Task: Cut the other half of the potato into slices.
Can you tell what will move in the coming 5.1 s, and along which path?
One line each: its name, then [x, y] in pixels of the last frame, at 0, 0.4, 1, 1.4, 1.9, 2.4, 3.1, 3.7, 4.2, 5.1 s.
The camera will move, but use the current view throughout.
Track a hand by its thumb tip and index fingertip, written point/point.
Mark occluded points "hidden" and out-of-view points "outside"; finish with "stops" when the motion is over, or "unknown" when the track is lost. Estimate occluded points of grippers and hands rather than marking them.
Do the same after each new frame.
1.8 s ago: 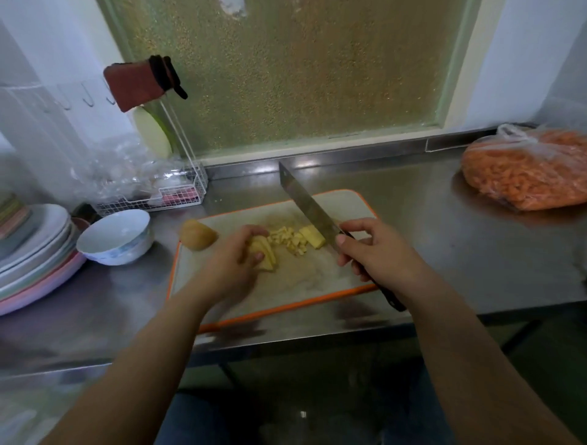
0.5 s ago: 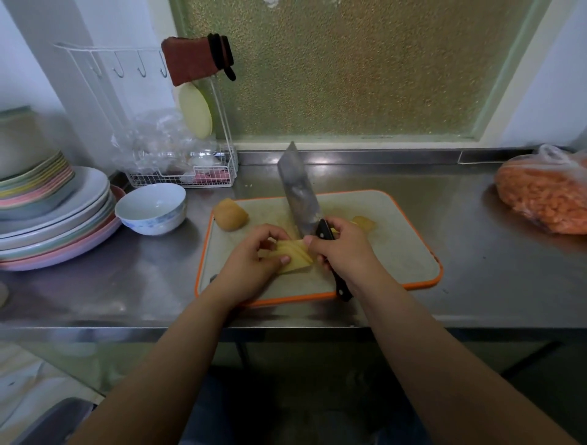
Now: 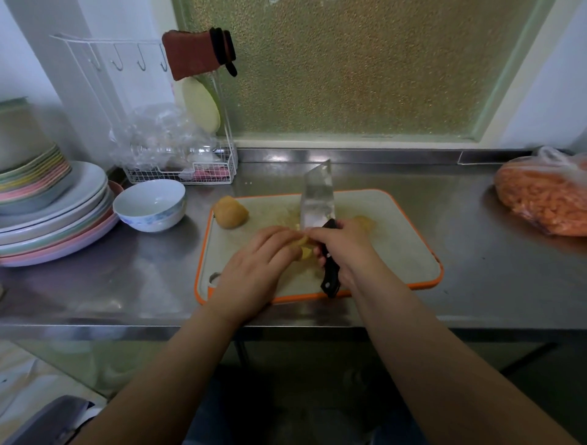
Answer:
cleaver with black handle: [320, 211] [311, 230] [317, 241] [319, 242] [318, 242] [325, 237] [316, 245] [308, 242] [303, 238] [297, 237]
stack of potato slices: [304, 250] [286, 250] [291, 254] [290, 252] [296, 251] [290, 238] [277, 252] [289, 252] [287, 254] [296, 259]
left hand: [289, 256]/[297, 249] [278, 257]/[289, 230] [304, 261]/[292, 222] [282, 261]/[292, 213] [302, 261]/[301, 232] [285, 241]/[295, 223] [274, 270]/[278, 231] [299, 264]/[283, 233] [297, 255]/[287, 249] [290, 250]/[291, 250]
right hand: [306, 231]/[313, 231] [319, 229]/[319, 244] [322, 243]/[324, 251] [326, 244]/[329, 254] [325, 244]/[329, 255] [333, 240]/[338, 256] [328, 244]/[327, 258] [318, 238]/[325, 253] [320, 250]/[322, 251] [321, 244]/[321, 248]

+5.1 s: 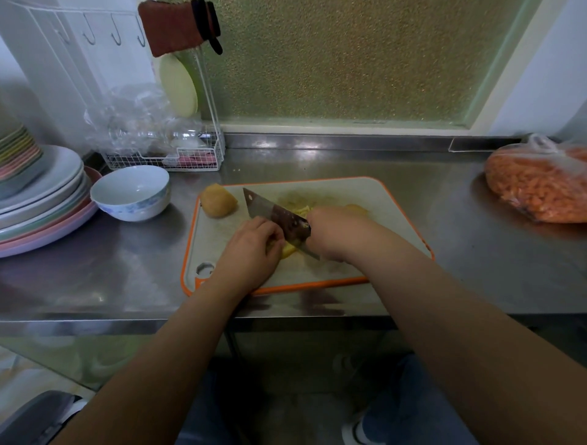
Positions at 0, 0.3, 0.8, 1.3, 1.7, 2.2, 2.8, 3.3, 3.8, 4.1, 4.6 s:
cleaver with black handle: [288, 226] [290, 225] [289, 227] [283, 227] [292, 221] [282, 231] [288, 224] [278, 234] [286, 227] [277, 229] [282, 230]
stack of potato slices: [287, 248] [286, 247] [284, 249] [284, 249] [284, 249] [281, 253] [279, 250] [277, 254] stops
left hand: [281, 239]/[281, 239] [280, 240]/[277, 241] [278, 241]/[277, 240] [278, 240]/[276, 241] [274, 245]/[272, 244] [274, 244]/[273, 244] [270, 244]/[269, 246] [269, 247]/[270, 249] [268, 246]/[265, 248] [265, 251]/[266, 252] [265, 251]/[266, 252]
right hand: [313, 233]/[312, 237] [306, 242]/[309, 242] [308, 242]/[312, 241] [304, 245]/[306, 243] [308, 235]/[313, 237] [307, 242]/[308, 244] [304, 241]/[309, 241] [306, 247]/[307, 248] [301, 243]/[305, 247] [296, 244]/[301, 247] [292, 252]/[298, 253]

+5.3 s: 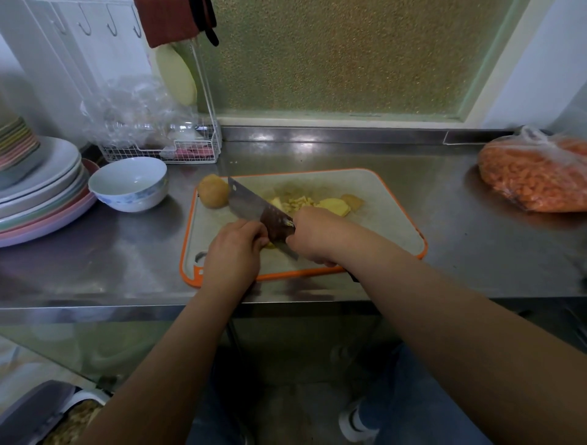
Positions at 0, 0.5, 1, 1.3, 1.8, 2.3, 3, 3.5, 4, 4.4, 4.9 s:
cleaver with black handle: [271, 217] [279, 233] [273, 229] [271, 227] [277, 218] [289, 211] [362, 192] [344, 197] [330, 209] [322, 213] [314, 208]
stack of potato slices: [270, 244] [266, 242] [267, 241] [267, 240] [271, 236] [274, 228] [272, 233] [274, 232] [281, 229] [288, 231] [282, 220]
left hand: [261, 238]/[262, 239] [282, 193]/[280, 192] [280, 219]/[284, 225] [272, 215]/[279, 224] [278, 214]/[285, 224] [284, 211]/[289, 219] [277, 229]/[289, 227] [279, 255]/[284, 209] [287, 235]/[283, 209] [300, 237]/[276, 204] [288, 221]/[268, 208]
right hand: [291, 233]/[294, 237] [289, 238]/[292, 237] [286, 232]/[291, 225] [283, 230]/[306, 221] [289, 224]/[312, 215] [299, 218]/[323, 206] [395, 213]/[401, 204] [357, 204]/[364, 208] [341, 213]/[353, 222] [331, 222]/[343, 231] [323, 216]/[334, 226]

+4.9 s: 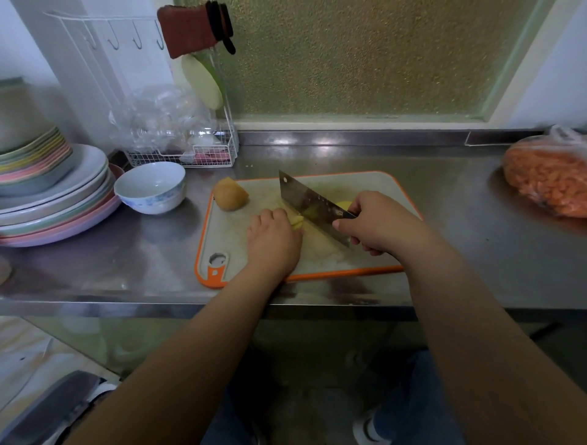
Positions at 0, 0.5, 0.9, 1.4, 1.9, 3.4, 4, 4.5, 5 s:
cleaver with black handle: [325, 212] [316, 221] [315, 223] [320, 224] [313, 221] [298, 214] [308, 208] [295, 219] [301, 214]
stack of potato slices: [294, 223] [280, 234] [282, 234] [286, 230] [288, 234] [286, 237] [292, 234] [291, 240] [290, 242]
left hand: [300, 224]/[280, 211] [275, 252]/[274, 209] [282, 247]/[278, 211] [294, 238]/[282, 215] [295, 242]/[288, 225] [290, 235]/[285, 233] [290, 234]/[285, 232] [283, 235]/[282, 235] [284, 235]/[280, 235]
right hand: [334, 220]/[345, 230] [326, 228]/[337, 236] [326, 229]/[337, 238] [334, 232]/[340, 241] [326, 230]/[332, 237] [316, 225]/[319, 228] [323, 227]/[326, 230] [314, 232]/[316, 234] [316, 229]/[321, 233]

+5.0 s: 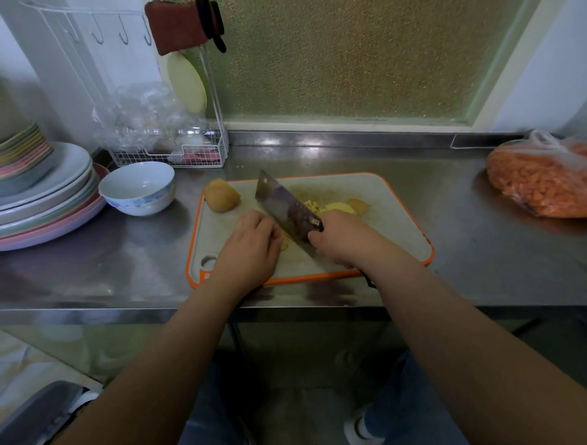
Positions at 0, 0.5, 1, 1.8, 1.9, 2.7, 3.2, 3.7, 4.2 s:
cleaver with black handle: [295, 216] [283, 222] [294, 216] [284, 224] [289, 218] [277, 228] [277, 222] [272, 227] [274, 222]
stack of potato slices: [283, 243] [282, 246] [282, 245] [279, 247] [277, 248] [276, 250] [274, 248] stops
left hand: [278, 237]/[274, 236] [277, 239]/[272, 240] [275, 237]/[272, 237] [272, 239]/[270, 239] [272, 236]/[270, 238] [269, 241]/[269, 241] [264, 238]/[265, 240] stops
right hand: [311, 230]/[316, 234] [305, 234]/[307, 236] [309, 234]/[313, 238] [300, 239]/[304, 240] [305, 236]/[311, 236] [296, 242]/[298, 244] [296, 236]/[301, 238] [291, 244]/[293, 246] [293, 237]/[297, 240]

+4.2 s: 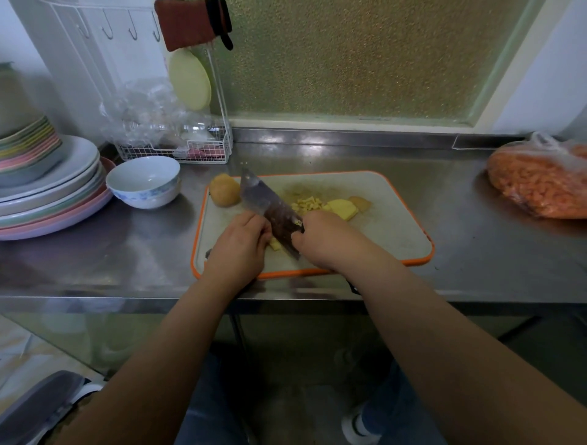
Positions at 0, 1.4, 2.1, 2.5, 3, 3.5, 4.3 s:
cleaver with black handle: [278, 216] [279, 217] [305, 196] [310, 192] [284, 232] [317, 211] [326, 222]
stack of potato slices: [274, 243] [276, 241] [292, 226] [294, 226] hidden hidden hidden
left hand: [265, 235]/[266, 235] [269, 231]/[268, 234] [287, 224]/[288, 211] [285, 225]/[283, 224] [236, 206]/[232, 200] [238, 212]/[240, 201] [313, 232]/[344, 190]
right hand: [296, 231]/[300, 235] [294, 231]/[301, 237] [316, 216]/[326, 231] [324, 214]/[330, 227] [303, 240]/[312, 245] [332, 223]/[343, 234] [336, 227]/[355, 210]

